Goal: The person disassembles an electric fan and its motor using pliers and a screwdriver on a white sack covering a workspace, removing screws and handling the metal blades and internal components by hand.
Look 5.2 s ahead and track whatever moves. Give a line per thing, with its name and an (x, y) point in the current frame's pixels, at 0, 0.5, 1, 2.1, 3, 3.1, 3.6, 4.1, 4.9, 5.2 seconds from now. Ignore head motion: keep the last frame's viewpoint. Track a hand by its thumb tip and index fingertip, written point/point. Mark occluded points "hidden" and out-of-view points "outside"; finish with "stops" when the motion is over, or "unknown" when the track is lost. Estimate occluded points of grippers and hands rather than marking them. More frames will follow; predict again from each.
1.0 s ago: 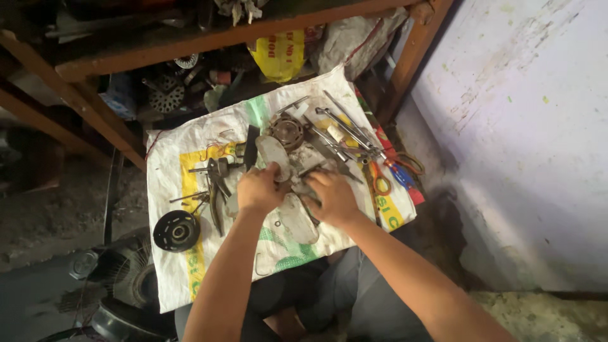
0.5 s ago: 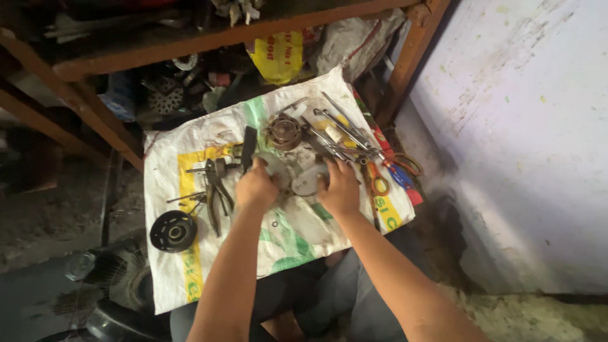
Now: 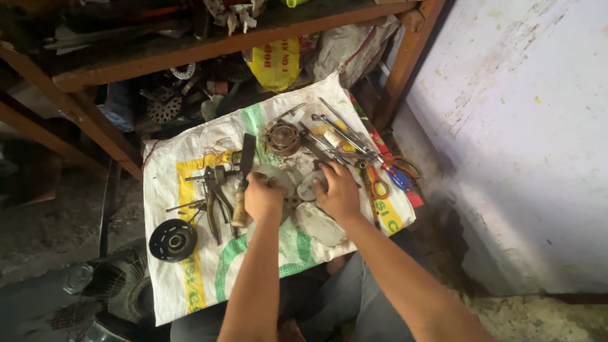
left hand: (274, 178)/(263, 176) (275, 177)/(258, 173) (303, 191)/(289, 178) (292, 185)/(288, 176) (291, 184)/(290, 178) (290, 184)/(289, 178) (291, 185)/(282, 175) (292, 184)/(285, 177) stops
right hand: (315, 181)/(321, 165) (324, 192)/(319, 176) (328, 184)/(325, 174) (304, 174)/(300, 168) (305, 166)/(302, 163) (304, 178)/(305, 172) (303, 167)/(300, 161) (292, 164)/(294, 159) (299, 176)/(297, 169) (300, 167)/(301, 161)

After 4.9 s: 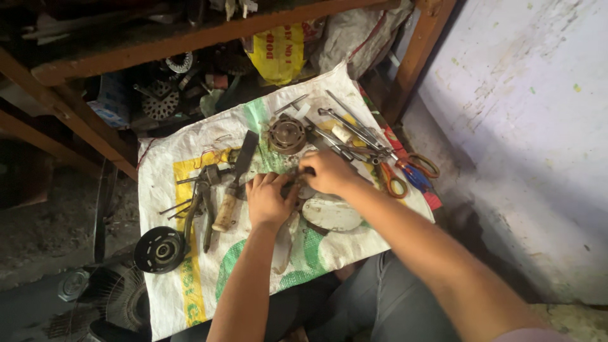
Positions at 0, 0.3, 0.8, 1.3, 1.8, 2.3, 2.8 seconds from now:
right hand: (304, 178)/(302, 170) (305, 168)/(306, 161) (304, 167)/(307, 162) (299, 168)/(307, 162) (305, 163)/(308, 157) (307, 163)/(303, 160) (306, 169)/(300, 162)

